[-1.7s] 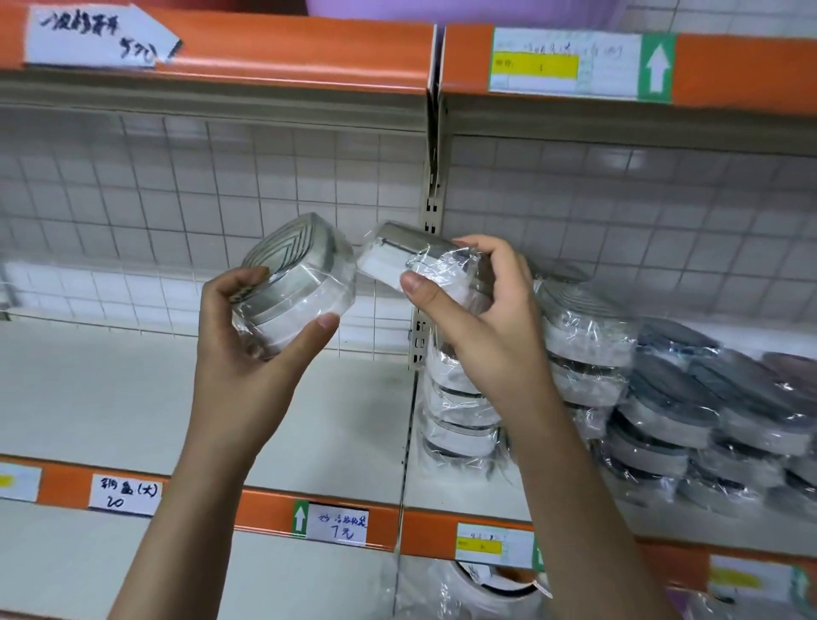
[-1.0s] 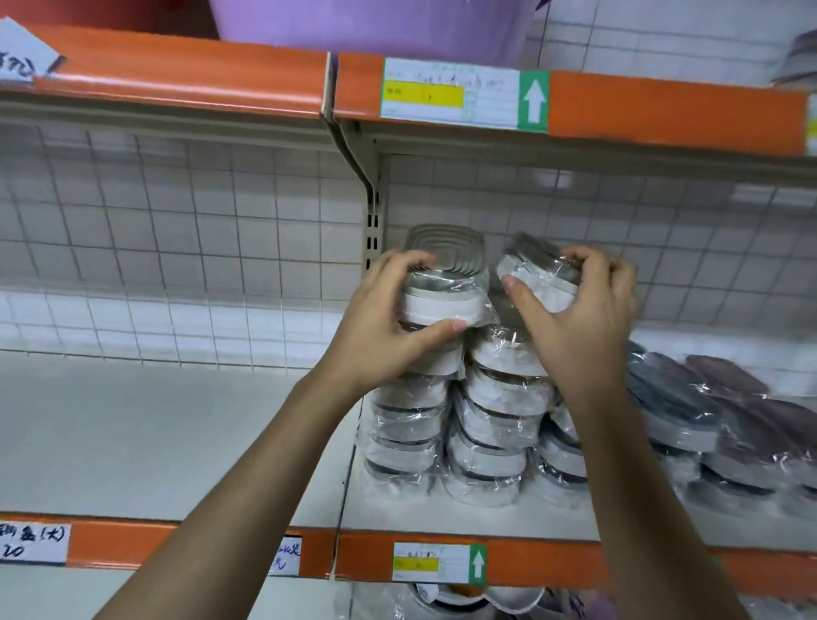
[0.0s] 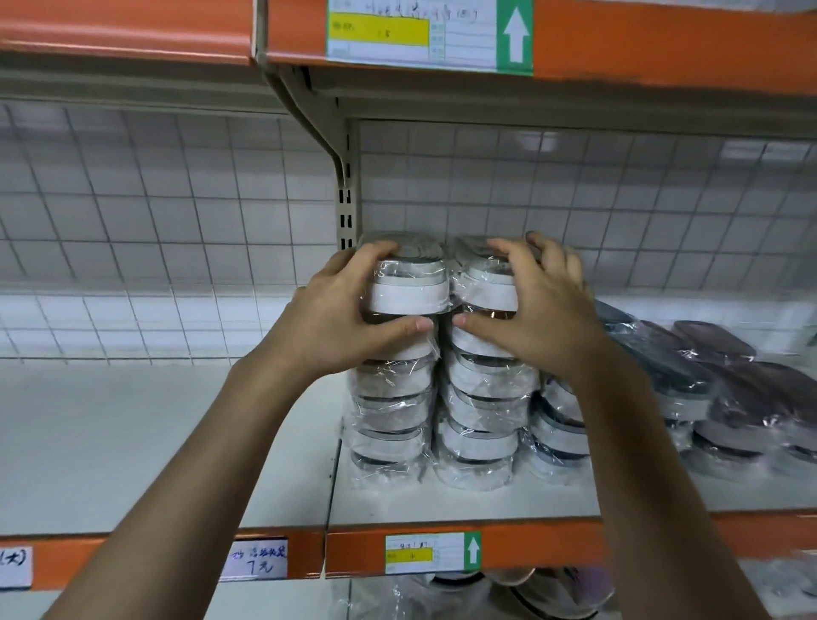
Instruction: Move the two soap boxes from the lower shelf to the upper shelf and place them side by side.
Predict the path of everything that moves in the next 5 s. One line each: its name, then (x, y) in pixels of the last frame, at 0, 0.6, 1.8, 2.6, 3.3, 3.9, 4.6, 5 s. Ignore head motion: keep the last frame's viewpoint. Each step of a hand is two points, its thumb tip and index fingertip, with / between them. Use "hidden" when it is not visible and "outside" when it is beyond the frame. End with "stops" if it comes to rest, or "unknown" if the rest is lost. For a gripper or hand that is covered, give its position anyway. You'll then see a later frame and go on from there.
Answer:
gray-lidded soap box: (485, 275) (510, 271) stops
left hand: (433, 326)/(399, 242) (213, 386)/(197, 337) outside outside outside outside outside outside
right hand: (453, 315)/(487, 234) (265, 355)/(294, 283) outside outside outside outside outside outside

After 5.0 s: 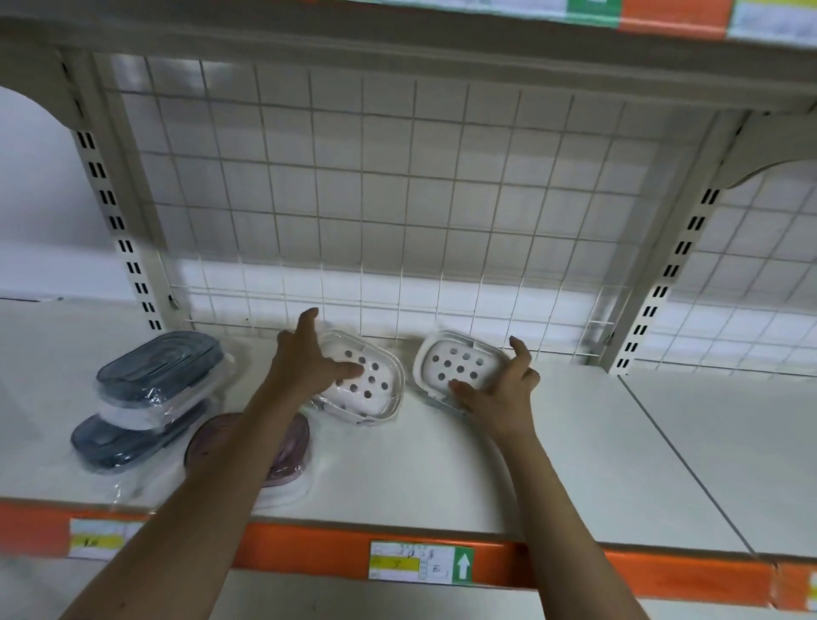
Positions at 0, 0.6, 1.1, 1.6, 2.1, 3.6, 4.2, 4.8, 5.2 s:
blue-lidded soap box: (357, 377) (393, 421) (468, 452) (790, 472) outside outside outside outside outside
blue-lidded soap box: (460, 371) (536, 429) (598, 447) outside outside outside outside outside outside
left hand: (362, 368)/(315, 310) (394, 424)/(339, 373) (462, 497)/(453, 426) (768, 515)/(756, 432) (808, 514)/outside outside outside outside outside
right hand: (451, 387)/(507, 341) (539, 452)/(590, 397) (619, 489)/(641, 430) outside outside outside outside outside outside

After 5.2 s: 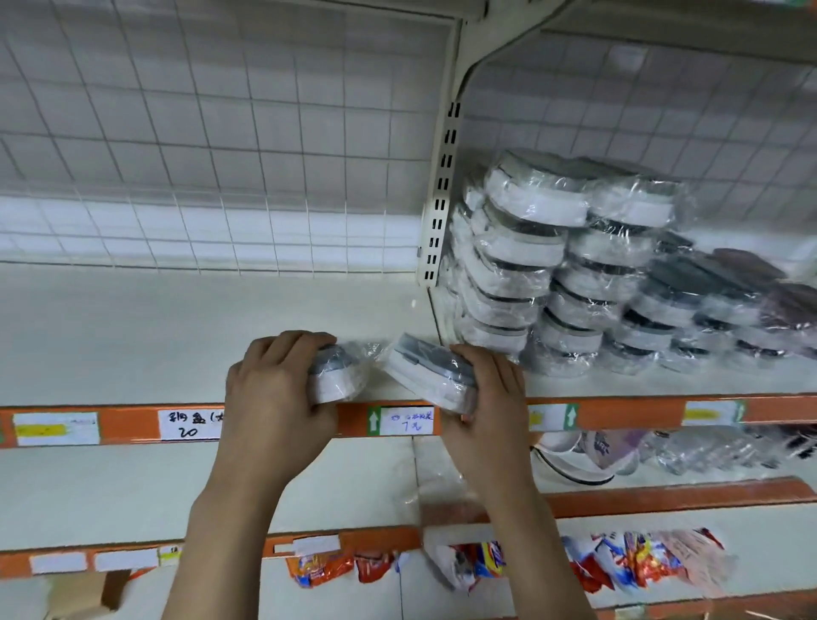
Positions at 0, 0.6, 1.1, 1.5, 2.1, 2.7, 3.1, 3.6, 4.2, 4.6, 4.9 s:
blue-lidded soap box: (337, 372) (731, 406) outside outside (699, 216) (638, 212) (700, 209) (730, 232) hidden hidden hidden
blue-lidded soap box: (430, 372) (796, 410) outside outside (746, 217) (714, 217) (743, 217) (787, 235) hidden hidden hidden
left hand: (315, 398)/(329, 344) (681, 438)/(695, 360) outside (783, 298)/(811, 249) (678, 225)/(698, 191) (652, 247)/(634, 219) (720, 237)/(697, 199) (635, 368)/(630, 340) (262, 500)/(229, 457) outside outside
right hand: (443, 407)/(451, 343) (751, 439)/(766, 374) outside outside (733, 242)/(732, 198) (681, 231)/(676, 202) (712, 229)/(709, 202) (717, 319)/(692, 296) (398, 423)/(397, 388) (99, 398)/(108, 360) outside

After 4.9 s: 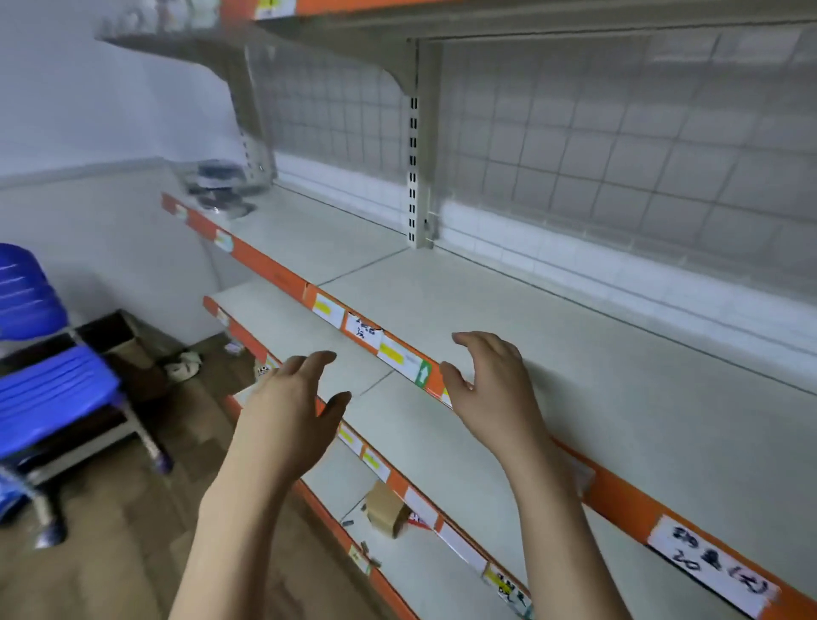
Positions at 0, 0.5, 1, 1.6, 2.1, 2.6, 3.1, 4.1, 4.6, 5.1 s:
blue-lidded soap box: (218, 173) (218, 173) (218, 173) (218, 173) (218, 173) (218, 172) (216, 169) (245, 215) (257, 217) (318, 243)
purple-lidded soap box: (223, 203) (223, 203) (223, 203) (223, 203) (223, 203) (222, 205) (229, 204) (277, 230) (288, 226) (386, 270)
left hand: (346, 390)/(332, 348) (180, 322)/(175, 305) (162, 282)/(163, 272) (168, 208)/(166, 200) (196, 173)/(198, 169) (216, 185)/(225, 167) (214, 183)/(220, 162) (243, 236)/(255, 215) (256, 239)/(266, 230) (325, 266)/(338, 254)
right hand: (447, 360)/(454, 331) (259, 296)/(269, 278) (216, 260)/(226, 248) (211, 198)/(224, 194) (219, 189)/(235, 177) (213, 216)/(221, 191) (213, 214)/(230, 194) (260, 236)/(268, 220) (271, 235)/(279, 220) (368, 281)/(381, 258)

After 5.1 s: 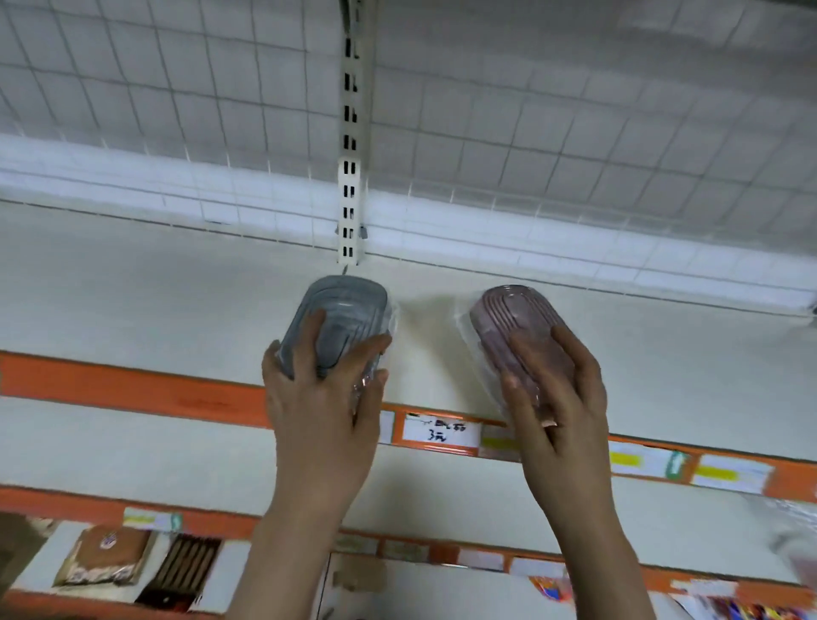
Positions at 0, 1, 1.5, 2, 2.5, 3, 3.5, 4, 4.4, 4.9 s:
blue-lidded soap box: (337, 330) (655, 330) outside outside outside outside outside outside outside outside
purple-lidded soap box: (521, 345) outside outside outside outside outside outside outside outside outside
left hand: (380, 368)/(385, 337) (681, 372)/(674, 341) outside outside outside outside outside outside outside outside
right hand: (520, 376)/(517, 331) outside outside outside outside outside outside outside outside outside

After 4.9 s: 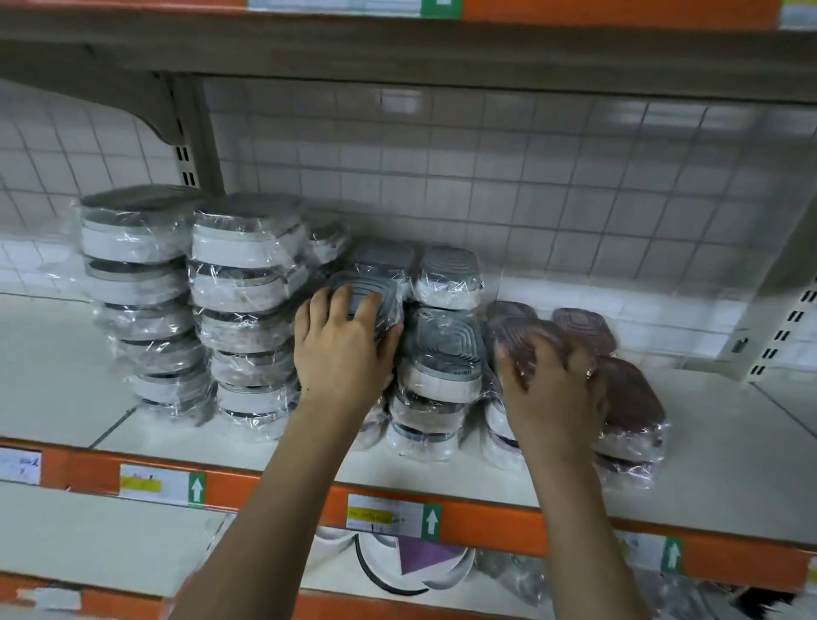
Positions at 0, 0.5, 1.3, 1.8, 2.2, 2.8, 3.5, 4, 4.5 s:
blue-lidded soap box: (361, 307) (369, 304) (271, 325) hidden hidden hidden hidden hidden hidden
purple-lidded soap box: (530, 348) (536, 352) (390, 390) hidden hidden hidden hidden hidden hidden
left hand: (392, 328)/(367, 301) (409, 321)/(369, 285) (68, 477)/(75, 447) outside outside outside outside outside outside
right hand: (503, 349)/(530, 332) (499, 359)/(529, 337) (161, 438)/(208, 405) outside outside outside outside outside outside

